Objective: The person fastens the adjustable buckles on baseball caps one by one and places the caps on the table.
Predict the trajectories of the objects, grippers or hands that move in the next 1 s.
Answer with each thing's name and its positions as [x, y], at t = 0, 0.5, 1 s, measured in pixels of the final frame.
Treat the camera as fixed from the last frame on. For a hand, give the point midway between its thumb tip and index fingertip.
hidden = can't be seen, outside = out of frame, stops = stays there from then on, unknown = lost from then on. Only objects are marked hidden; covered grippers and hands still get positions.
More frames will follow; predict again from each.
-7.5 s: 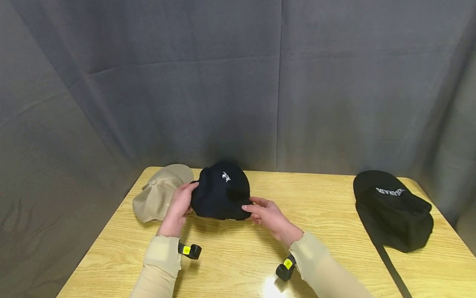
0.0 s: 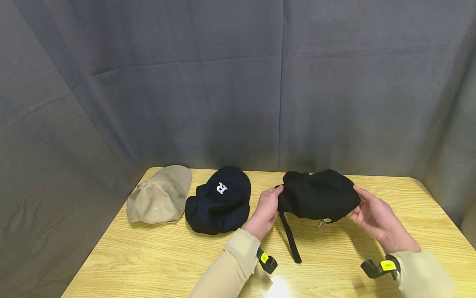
black baseball cap with metal buckle: hidden [309, 182] [303, 172]

